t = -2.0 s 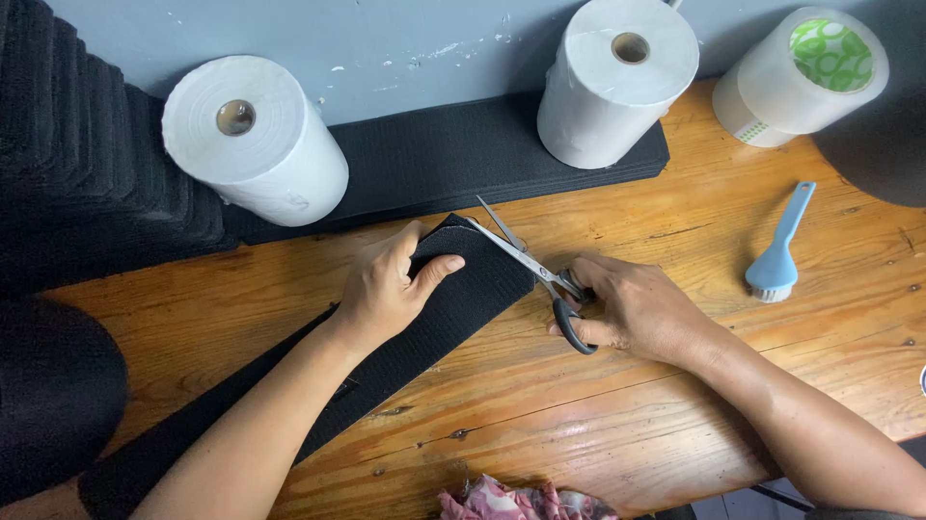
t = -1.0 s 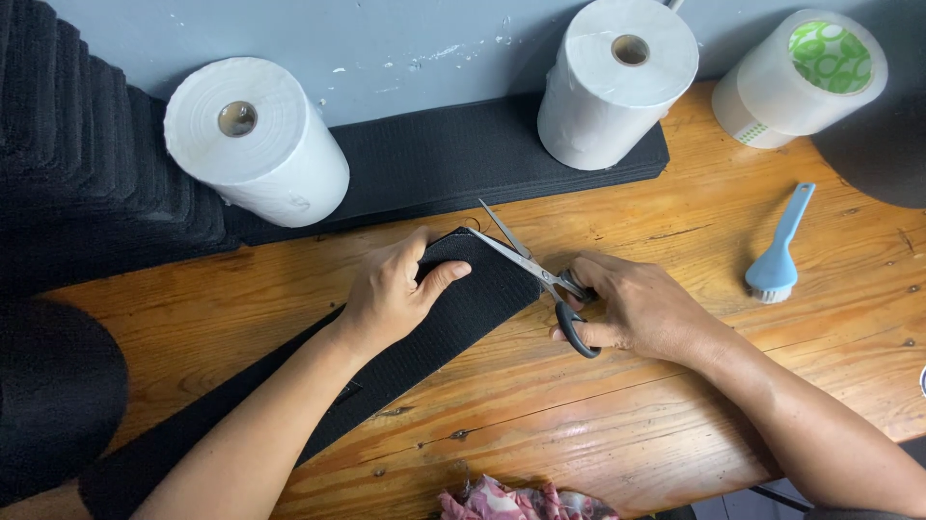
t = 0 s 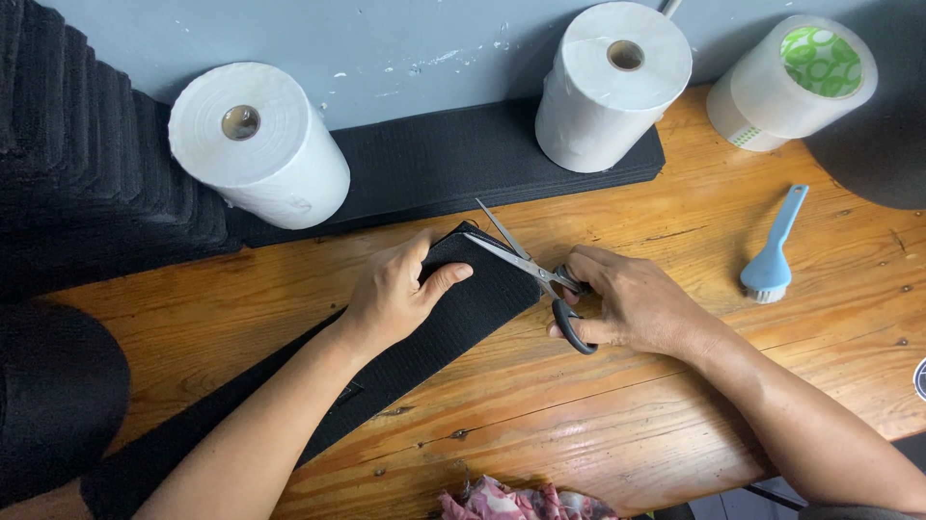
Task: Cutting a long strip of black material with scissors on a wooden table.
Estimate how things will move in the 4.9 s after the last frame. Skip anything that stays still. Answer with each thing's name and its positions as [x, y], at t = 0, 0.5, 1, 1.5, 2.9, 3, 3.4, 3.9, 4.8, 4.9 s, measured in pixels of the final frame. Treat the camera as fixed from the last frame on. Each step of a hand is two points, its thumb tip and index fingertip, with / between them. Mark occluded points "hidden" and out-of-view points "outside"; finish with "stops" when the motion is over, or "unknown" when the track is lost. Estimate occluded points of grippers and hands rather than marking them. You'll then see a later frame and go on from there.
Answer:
left hand: [463, 268]/[440, 260] [464, 268]/[439, 259] [463, 270]/[438, 262] [465, 269]/[438, 262] [468, 270]/[444, 262] [467, 270]/[443, 262] [469, 272]/[447, 262] [474, 274]/[449, 265] stops

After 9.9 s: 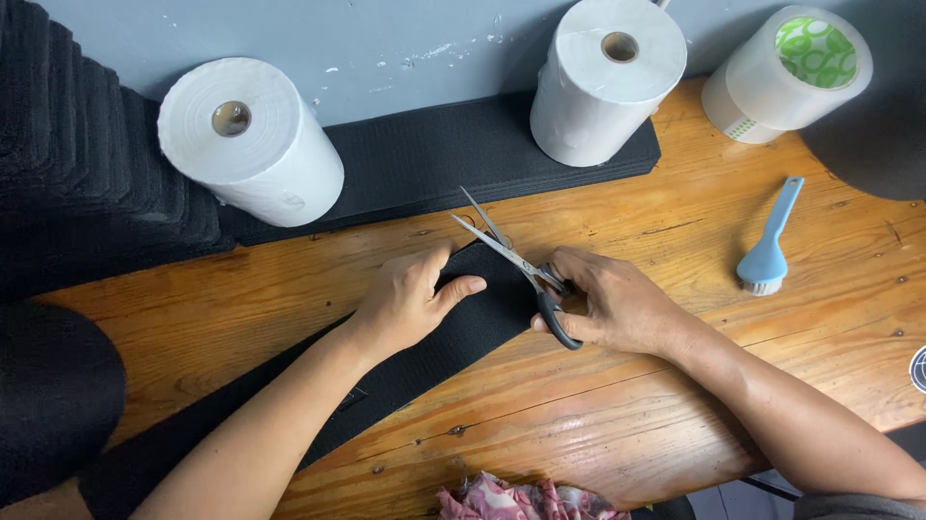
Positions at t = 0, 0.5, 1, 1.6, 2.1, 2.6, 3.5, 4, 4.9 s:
left hand: [479, 280]/[456, 268] [479, 281]/[454, 268] [478, 281]/[454, 267] [480, 283]/[457, 266] [480, 284]/[458, 267] [483, 287]/[459, 271] [484, 285]/[463, 272] [484, 287]/[459, 273] [494, 294]/[467, 286]

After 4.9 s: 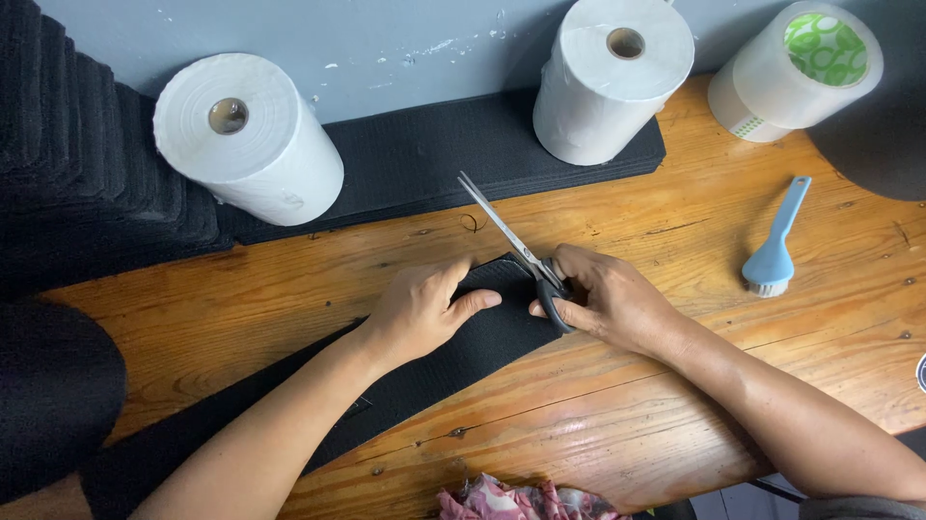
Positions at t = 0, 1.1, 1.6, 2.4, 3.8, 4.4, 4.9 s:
black-handled scissors: [532, 261] [554, 281] [570, 300] [562, 297] [551, 282] stops
long black fabric strip: [392, 386] [378, 371] stops
left hand: [494, 295]/[468, 286] [463, 253]/[441, 252] [455, 260]/[437, 245] [455, 263]/[435, 249] [463, 261]/[437, 257] stops
right hand: [528, 308]/[557, 296] [565, 339]/[598, 309] [589, 367]/[625, 338] [581, 370]/[610, 327] [557, 350]/[595, 314] [559, 348]/[594, 312] [555, 341]/[590, 309]

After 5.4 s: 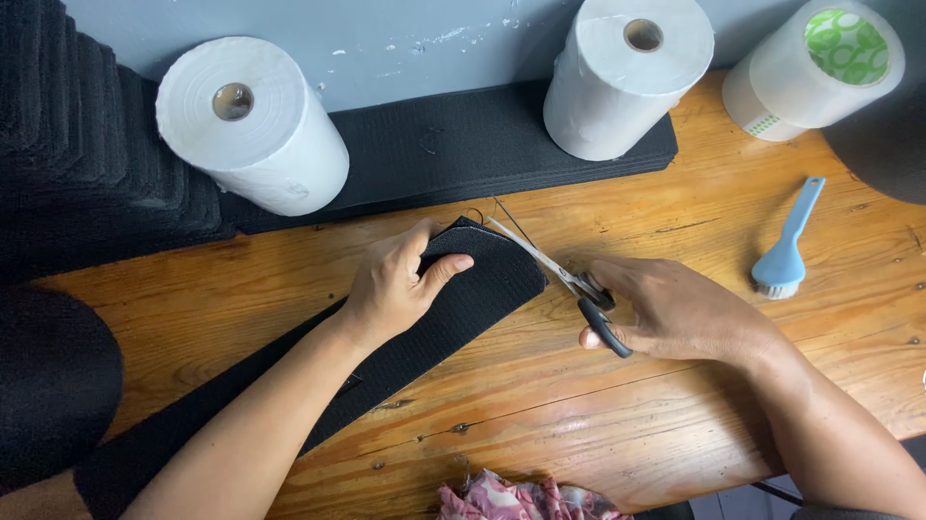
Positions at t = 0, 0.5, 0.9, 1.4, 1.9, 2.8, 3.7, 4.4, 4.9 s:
right hand: [574, 339]/[605, 311] [573, 344]/[598, 316] [576, 347]/[599, 318] [568, 347]/[601, 319] [566, 349]/[599, 314] [561, 341]/[600, 307] [562, 339]/[597, 302] [556, 336]/[588, 298] [558, 332]/[588, 299]

